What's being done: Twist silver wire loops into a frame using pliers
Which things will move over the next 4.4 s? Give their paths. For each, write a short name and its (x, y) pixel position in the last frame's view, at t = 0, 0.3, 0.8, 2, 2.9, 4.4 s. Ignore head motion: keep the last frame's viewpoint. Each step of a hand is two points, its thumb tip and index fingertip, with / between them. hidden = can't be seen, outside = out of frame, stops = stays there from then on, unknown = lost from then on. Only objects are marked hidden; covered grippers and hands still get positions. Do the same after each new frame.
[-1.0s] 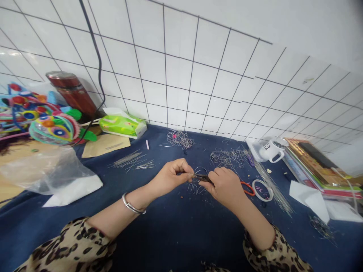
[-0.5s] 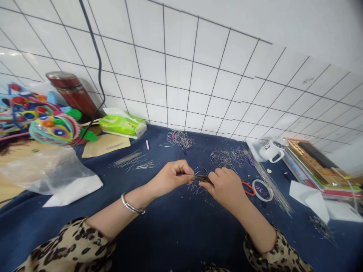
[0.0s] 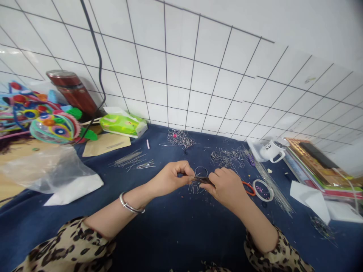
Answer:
yellow-handled pliers: (205, 181) (205, 180) (205, 180) (206, 180) (205, 181) (202, 195)
right hand: (202, 186)/(214, 183) (202, 186)/(214, 183) (201, 185)/(213, 183) (204, 184)/(214, 183) (207, 182)/(212, 183) (199, 195)/(197, 214)

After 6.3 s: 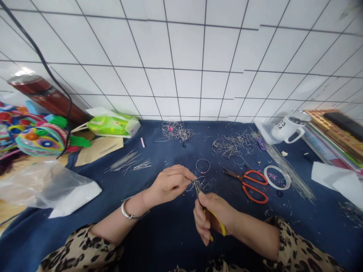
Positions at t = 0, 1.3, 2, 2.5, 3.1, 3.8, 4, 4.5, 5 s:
yellow-handled pliers: (202, 201) (202, 200) (210, 186) (207, 183) (206, 184) stops
looped silver wire frame: (196, 184) (192, 187) (191, 183) (190, 187) stops
left hand: (188, 182)/(188, 190) (189, 178)/(191, 180) (190, 172)/(188, 173) (192, 178)/(192, 179) (193, 180)/(192, 182) stops
right hand: (202, 191)/(204, 218) (200, 190)/(201, 214) (202, 191)/(211, 196) (205, 184)/(214, 185) (205, 186)/(213, 186) (208, 187)/(212, 188) (208, 187)/(212, 188) (205, 188)/(211, 188) (208, 188)/(212, 187)

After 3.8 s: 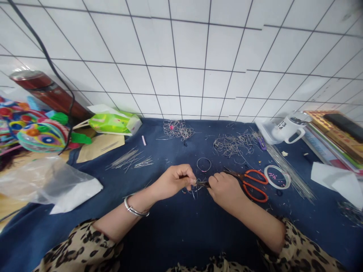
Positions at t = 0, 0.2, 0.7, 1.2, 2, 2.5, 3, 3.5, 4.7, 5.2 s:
yellow-handled pliers: (207, 184) (207, 184) (207, 185) (206, 185) (207, 185) (206, 185) (211, 181) (215, 176) (221, 176) (219, 177)
looped silver wire frame: (194, 187) (194, 187) (192, 188) (193, 188) (193, 187) (193, 188) (194, 184) (199, 183) (206, 186) (206, 187)
left hand: (195, 180)/(194, 182) (196, 180)/(193, 183) (195, 180)/(193, 182) (196, 180)/(194, 182) (196, 180)/(194, 182) (197, 180)/(194, 182) (195, 171)/(193, 172) (198, 174)/(196, 176) (194, 187)/(202, 190) (200, 186)/(203, 184)
right hand: (209, 185)/(213, 186) (209, 185)/(213, 186) (206, 186)/(212, 186) (209, 186)/(213, 185) (207, 186)/(212, 186) (205, 187)/(210, 187) (206, 181)/(212, 186) (207, 177)/(206, 176) (212, 177)/(212, 183) (211, 178)/(212, 184)

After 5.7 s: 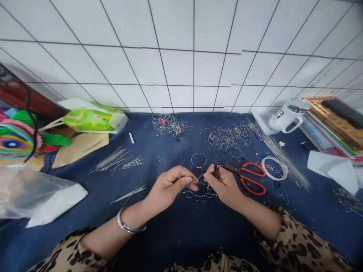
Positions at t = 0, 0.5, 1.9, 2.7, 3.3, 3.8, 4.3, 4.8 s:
yellow-handled pliers: (217, 174) (216, 171) (224, 173) (214, 181) (209, 193) stops
looped silver wire frame: (199, 190) (198, 192) (182, 183) (174, 187) (170, 186) stops
left hand: (191, 179)/(195, 180) (190, 174)/(192, 178) (170, 166)/(173, 167) (163, 168)/(169, 171) (162, 167)/(168, 172) (161, 167)/(168, 171) (160, 166)/(168, 170) (164, 169)/(170, 170)
right hand: (206, 175)/(207, 182) (205, 174)/(207, 181) (226, 158)/(211, 169) (214, 170)/(200, 174) (204, 183)/(204, 193) (201, 184)/(203, 196) stops

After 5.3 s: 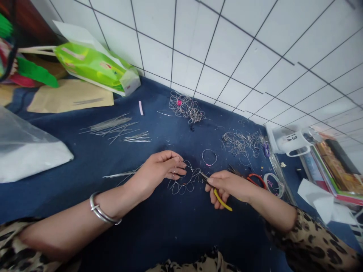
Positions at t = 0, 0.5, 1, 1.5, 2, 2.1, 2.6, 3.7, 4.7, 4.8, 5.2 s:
yellow-handled pliers: (215, 190) (216, 191) (215, 188) (213, 184) (207, 185) (206, 184) (208, 189) (208, 182) stops
looped silver wire frame: (184, 178) (178, 180) (177, 183) (180, 184) (190, 180) (189, 180) (191, 183) (186, 185) (190, 190) (189, 191) (188, 194)
left hand: (182, 156)/(184, 161) (180, 157)/(181, 160) (182, 162)/(184, 163) (183, 165)/(188, 162) (195, 188)/(190, 182) (192, 185)/(189, 184) (191, 180)/(190, 189) (184, 172)/(191, 169) (192, 178)/(192, 183) (191, 179)/(196, 180) (192, 182)/(197, 186)
right hand: (208, 180)/(208, 191) (212, 179)/(209, 192) (208, 178)/(208, 189) (211, 185)/(216, 193) (208, 188)/(213, 191) (207, 188)/(211, 190) (207, 193)/(211, 202) (208, 187)/(209, 192) stops

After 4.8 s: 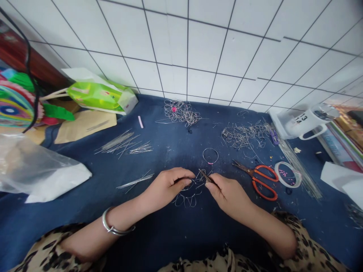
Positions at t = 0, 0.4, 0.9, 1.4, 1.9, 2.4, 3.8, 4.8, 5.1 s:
yellow-handled pliers: (209, 180) (208, 181) (209, 180) (210, 183) (212, 181) (214, 179) (203, 187) (205, 185) (207, 186)
looped silver wire frame: (189, 190) (190, 193) (191, 194) (195, 199) (197, 195) (198, 191) (197, 197) (195, 202) (195, 204)
left hand: (190, 179)/(196, 179) (191, 182)/(198, 185) (191, 184)/(197, 182) (196, 188)/(197, 189) (193, 187)/(194, 191) (192, 187)/(192, 190) (193, 191)/(195, 196) (193, 191)/(199, 192) (193, 190)/(195, 195)

